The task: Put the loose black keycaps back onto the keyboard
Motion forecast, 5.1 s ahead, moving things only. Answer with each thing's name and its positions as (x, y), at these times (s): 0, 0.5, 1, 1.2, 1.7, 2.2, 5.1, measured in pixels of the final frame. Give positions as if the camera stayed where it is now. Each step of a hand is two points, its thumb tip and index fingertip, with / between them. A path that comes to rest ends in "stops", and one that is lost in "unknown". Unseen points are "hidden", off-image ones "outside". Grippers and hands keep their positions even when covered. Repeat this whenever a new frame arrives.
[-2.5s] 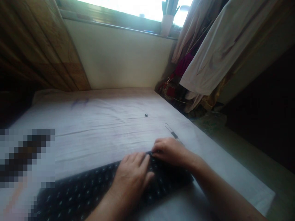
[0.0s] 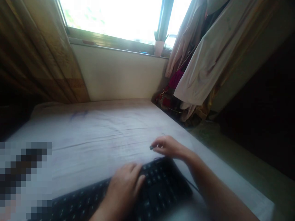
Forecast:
black keyboard: (124, 198) (124, 198) (124, 198) (124, 198) (124, 198) (124, 205) (121, 192)
small black keycap: (151, 147) (154, 163) hidden hidden hidden hidden hidden
left hand: (140, 175)/(142, 166) (147, 180)/(151, 164) (149, 181)/(152, 165) (149, 181)/(152, 164) (151, 181)/(153, 165) (105, 194)/(106, 176) unknown
right hand: (154, 148)/(150, 148) (157, 163)/(156, 167) (155, 163)/(155, 167) (156, 164)/(155, 167) (158, 166)/(153, 165) (174, 162)/(170, 155) (166, 156)/(163, 150)

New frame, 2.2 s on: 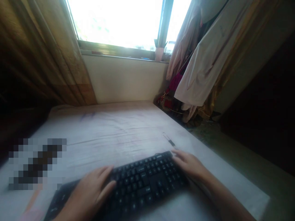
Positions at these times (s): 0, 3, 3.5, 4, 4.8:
black keyboard: (129, 187) (126, 183) (131, 178) (130, 177) (128, 169)
right hand: (174, 156)/(170, 152) (166, 152)/(164, 147) unknown

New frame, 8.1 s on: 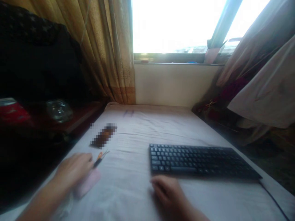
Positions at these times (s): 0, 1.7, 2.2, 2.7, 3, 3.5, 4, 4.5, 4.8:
black keyboard: (198, 161) (161, 167) (163, 155) (164, 144) (164, 150) (163, 151) stops
right hand: (155, 184)/(150, 186) (221, 166)/(215, 161) (223, 143)/(222, 138) (198, 130)/(198, 129) (194, 134)/(194, 134) (180, 137)/(184, 128) (153, 153)/(156, 138) (135, 160)/(138, 144) (156, 146)/(160, 132)

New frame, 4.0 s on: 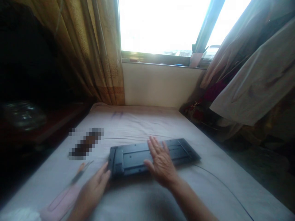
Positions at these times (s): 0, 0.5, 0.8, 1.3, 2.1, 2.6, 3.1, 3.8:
black keyboard: (153, 158) (154, 157) (153, 157) (154, 159) (158, 154) (167, 156) (170, 165) (169, 167)
left hand: (108, 171)/(108, 163) (107, 172)/(108, 163) (106, 171)/(107, 163) (105, 171)/(107, 163) (108, 166)/(108, 154) (104, 148)/(105, 142) (110, 148)/(113, 149) (109, 161)/(110, 156)
right hand: (142, 160)/(145, 143) (122, 171)/(126, 150) (145, 152)/(149, 136) (157, 152)/(160, 143) (176, 157)/(170, 150) (180, 149)/(178, 151) (176, 148)/(179, 158) (172, 152)/(172, 159)

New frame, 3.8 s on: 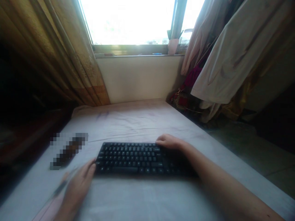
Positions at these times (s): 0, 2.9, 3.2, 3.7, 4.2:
black keyboard: (147, 159) (149, 176) stops
small pink cloth: (50, 210) (53, 208) (97, 194) (120, 190) (125, 173)
left hand: (94, 165)/(96, 160) (57, 193)/(63, 190) (103, 177)/(107, 181) (122, 183)/(123, 184) (110, 179)/(113, 173)
right hand: (156, 142)/(158, 149) (182, 149)/(181, 145) (146, 176)/(140, 172) (125, 178)/(124, 174) (134, 177)/(125, 175)

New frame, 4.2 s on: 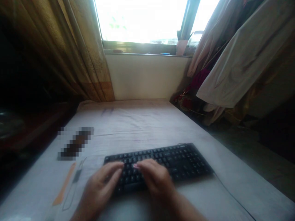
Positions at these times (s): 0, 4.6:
black keyboard: (158, 167) (145, 162)
small pink cloth: (136, 166) (166, 141)
right hand: (143, 170)/(135, 168) (171, 142)/(165, 143)

